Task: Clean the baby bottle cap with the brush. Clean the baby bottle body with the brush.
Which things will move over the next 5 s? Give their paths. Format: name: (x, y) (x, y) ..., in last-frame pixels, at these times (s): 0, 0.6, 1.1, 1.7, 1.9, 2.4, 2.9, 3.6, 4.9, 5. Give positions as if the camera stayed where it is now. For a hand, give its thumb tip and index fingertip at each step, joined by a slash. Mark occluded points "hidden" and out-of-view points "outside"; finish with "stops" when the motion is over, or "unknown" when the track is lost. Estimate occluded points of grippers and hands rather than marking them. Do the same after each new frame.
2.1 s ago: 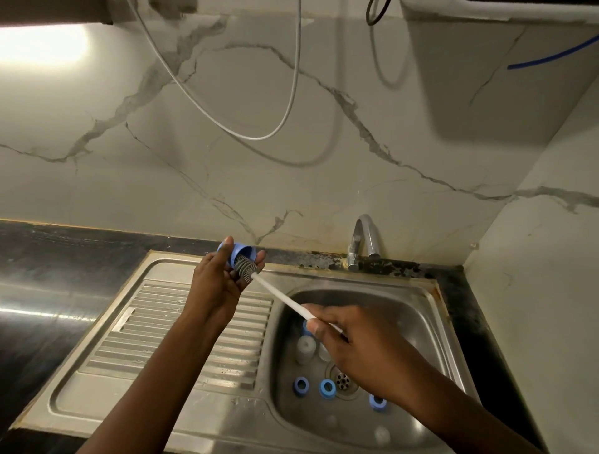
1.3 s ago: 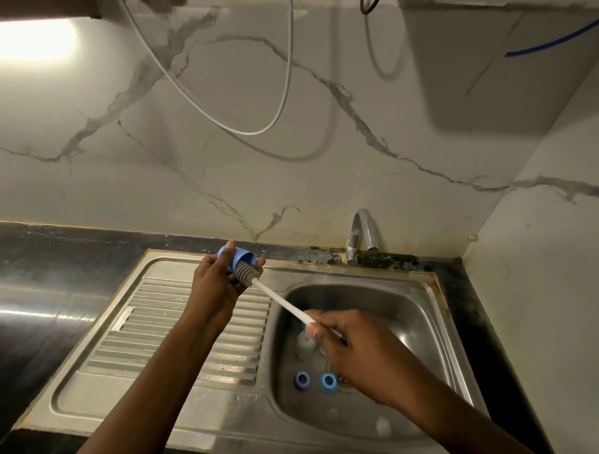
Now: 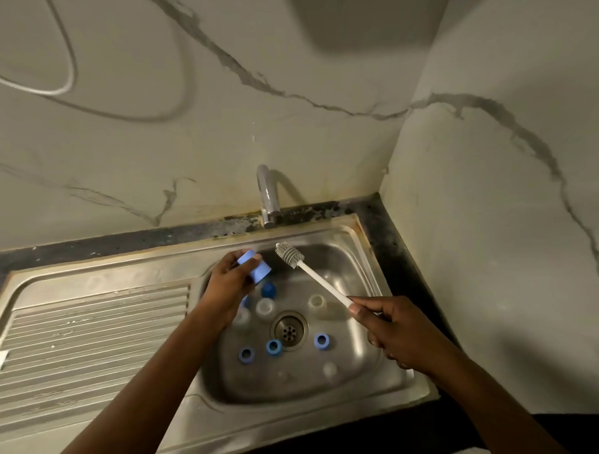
white bottle brush: (324, 283) (361, 293) (362, 294) (358, 295) (355, 291) (257, 278) (170, 293) (155, 293) (163, 243) (160, 244)
light blue bottle cap: (255, 267) (298, 282) (302, 285) (302, 285) (302, 285) (302, 285) hidden hidden hidden hidden
clear baby bottle body: (317, 304) (317, 304) (317, 304) (315, 305) (310, 295) (214, 263) (107, 256) (76, 256) (125, 247) (128, 250)
left hand: (258, 259)/(255, 255) (307, 287)/(304, 272) (303, 291)/(304, 269) (324, 308)/(313, 294) (319, 297)/(305, 284) (187, 250)/(204, 243) (79, 253)/(107, 244) (41, 257)/(74, 247) (93, 247)/(133, 240) (101, 246)/(132, 239)
right hand: (355, 306)/(343, 294) (380, 316)/(373, 309) (382, 317)/(375, 309) (379, 320)/(372, 312) (378, 319)/(370, 307) (293, 303)/(277, 294) (208, 311)/(208, 318) (183, 312)/(183, 282) (188, 265)/(193, 236) (188, 265)/(190, 235)

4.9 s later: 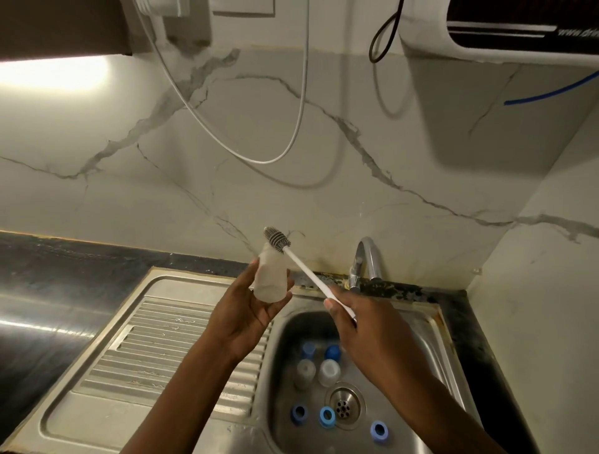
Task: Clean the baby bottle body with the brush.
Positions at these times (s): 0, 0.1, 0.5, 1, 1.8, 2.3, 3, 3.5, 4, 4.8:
white bottle brush: (312, 276) (310, 277) (307, 299) (307, 274) (312, 275) (306, 304) (302, 294) (313, 294) (300, 286) (327, 279)
clear baby bottle body: (271, 271) (274, 275) (253, 264) (269, 270) (265, 265) (252, 262) (251, 264) (262, 271) (262, 279) (274, 272)
left hand: (261, 265)/(276, 268) (269, 266)/(277, 267) (246, 253)/(254, 258) (257, 263)/(266, 265) (254, 260)/(269, 263) (247, 257)/(256, 261) (241, 261)/(258, 257) (251, 267)/(258, 267) (252, 274)/(265, 275) (269, 270)/(280, 269)
right hand: (329, 298)/(329, 278) (329, 298)/(329, 276) (329, 324)/(324, 302) (325, 294)/(324, 273) (329, 298)/(328, 275) (328, 329)/(322, 305) (319, 319)/(318, 297) (332, 318)/(327, 301) (320, 308)/(320, 285) (350, 301)/(341, 293)

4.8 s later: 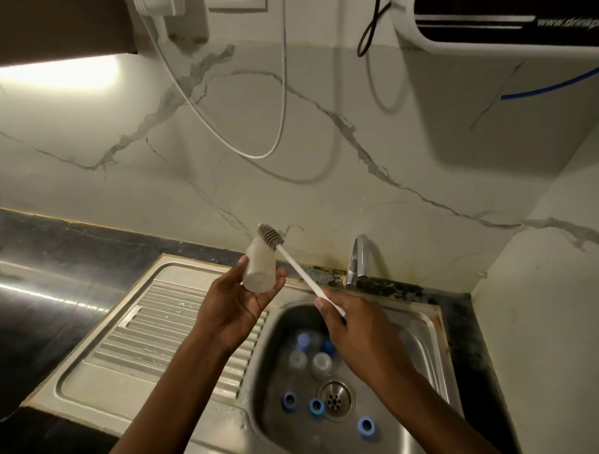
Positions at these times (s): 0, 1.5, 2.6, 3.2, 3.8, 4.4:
white bottle brush: (303, 274) (328, 298) (307, 291) (315, 281) (322, 286) (317, 277)
clear baby bottle body: (260, 264) (254, 263) (265, 264) (271, 262) (265, 272) (277, 271)
left hand: (250, 262)/(265, 262) (258, 252)/(257, 258) (257, 249)/(278, 252) (264, 250)/(282, 255) (281, 273)/(264, 255) (295, 286)/(271, 250)
right hand: (322, 297)/(318, 289) (351, 327)/(341, 313) (331, 322)/(319, 299) (336, 311)/(326, 291) (350, 311)/(342, 285) (343, 297)/(335, 272)

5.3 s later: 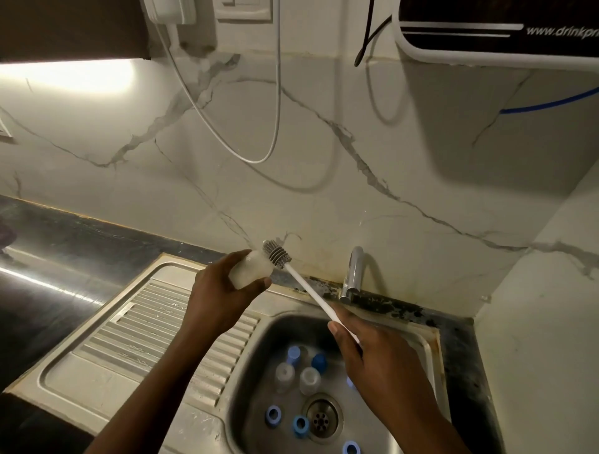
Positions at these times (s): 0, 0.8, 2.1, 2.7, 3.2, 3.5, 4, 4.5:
white bottle brush: (312, 292) (313, 303) (307, 308) (297, 318) (303, 313) (296, 325) (289, 328) (294, 324)
clear baby bottle body: (253, 268) (260, 278) (226, 271) (234, 279) (252, 290) (250, 293) (251, 292) (249, 297)
left hand: (270, 276)/(249, 248) (269, 287)/(261, 271) (218, 256)/(230, 263) (231, 259)/(240, 255) (248, 271)/(254, 275) (250, 275)/(254, 270) (242, 271)/(255, 275) (248, 272)/(253, 275)
right hand: (339, 318)/(328, 309) (332, 324)/(329, 313) (338, 338)/(327, 314) (334, 352)/(319, 328) (321, 343)/(315, 300) (312, 335)/(306, 325) (305, 341)/(294, 329) (315, 332)/(305, 314)

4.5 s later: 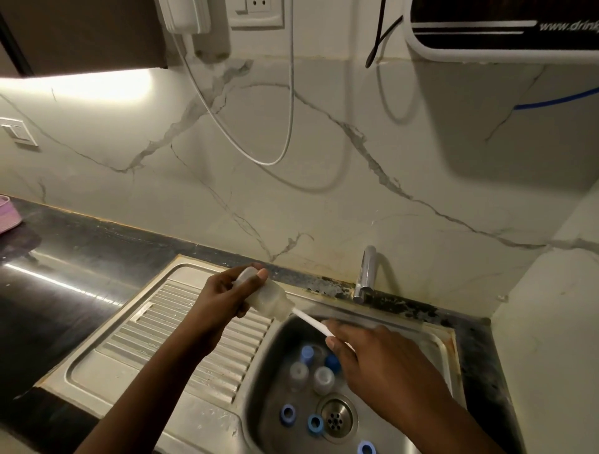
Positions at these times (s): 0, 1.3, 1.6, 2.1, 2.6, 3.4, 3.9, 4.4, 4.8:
white bottle brush: (310, 320) (303, 332) (313, 323) (304, 342) (321, 327) (341, 332) (345, 344) (388, 365) (423, 393)
clear baby bottle body: (265, 295) (265, 294) (269, 298) (266, 300) (274, 302) (274, 306) (283, 308) (297, 334) (347, 376)
left hand: (265, 270)/(268, 273) (255, 271)/(269, 276) (263, 275)/(271, 278) (257, 277)/(266, 278) (271, 280)/(274, 279) (264, 282)/(272, 287) (275, 286)/(279, 288) (293, 315)/(291, 310) (357, 380)/(339, 361)
right hand: (331, 329)/(320, 311) (331, 356)/(315, 343) (333, 339)/(326, 316) (323, 358)/(309, 347) (344, 345)/(339, 324) (397, 394)/(380, 341) (384, 361)/(371, 330) (422, 394)/(407, 366) (456, 427)/(441, 402)

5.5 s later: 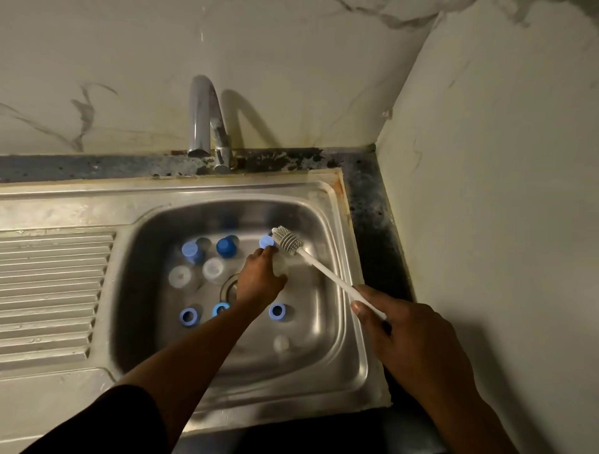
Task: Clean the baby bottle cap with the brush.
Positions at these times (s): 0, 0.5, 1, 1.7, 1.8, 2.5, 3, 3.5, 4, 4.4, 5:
white bottle brush: (330, 274) (323, 273) (313, 285) (218, 270) (193, 268) (109, 281) (115, 272) (138, 257) (136, 254) (127, 284) (120, 275)
light blue screw ring cap: (277, 312) (277, 312) (276, 307) (118, 245) (101, 240) (9, 238) (0, 240) (31, 239) (34, 229) (27, 228) (11, 226)
left hand: (287, 278)/(276, 251) (285, 292)/(266, 259) (279, 311)/(270, 302) (105, 249)/(122, 235) (79, 240)/(106, 224) outside/(35, 239) outside/(33, 243) outside/(64, 241) outside/(71, 228) outside/(54, 229) outside/(36, 224)
right hand: (360, 307)/(348, 278) (352, 306)/(346, 279) (342, 320)/(337, 290) (263, 298)/(255, 259) (244, 291)/(234, 252) (167, 293)/(169, 271) (165, 285)/(173, 282) (184, 270)/(193, 265) (185, 272)/(181, 251) (177, 300)/(190, 314) (170, 296)/(186, 305)

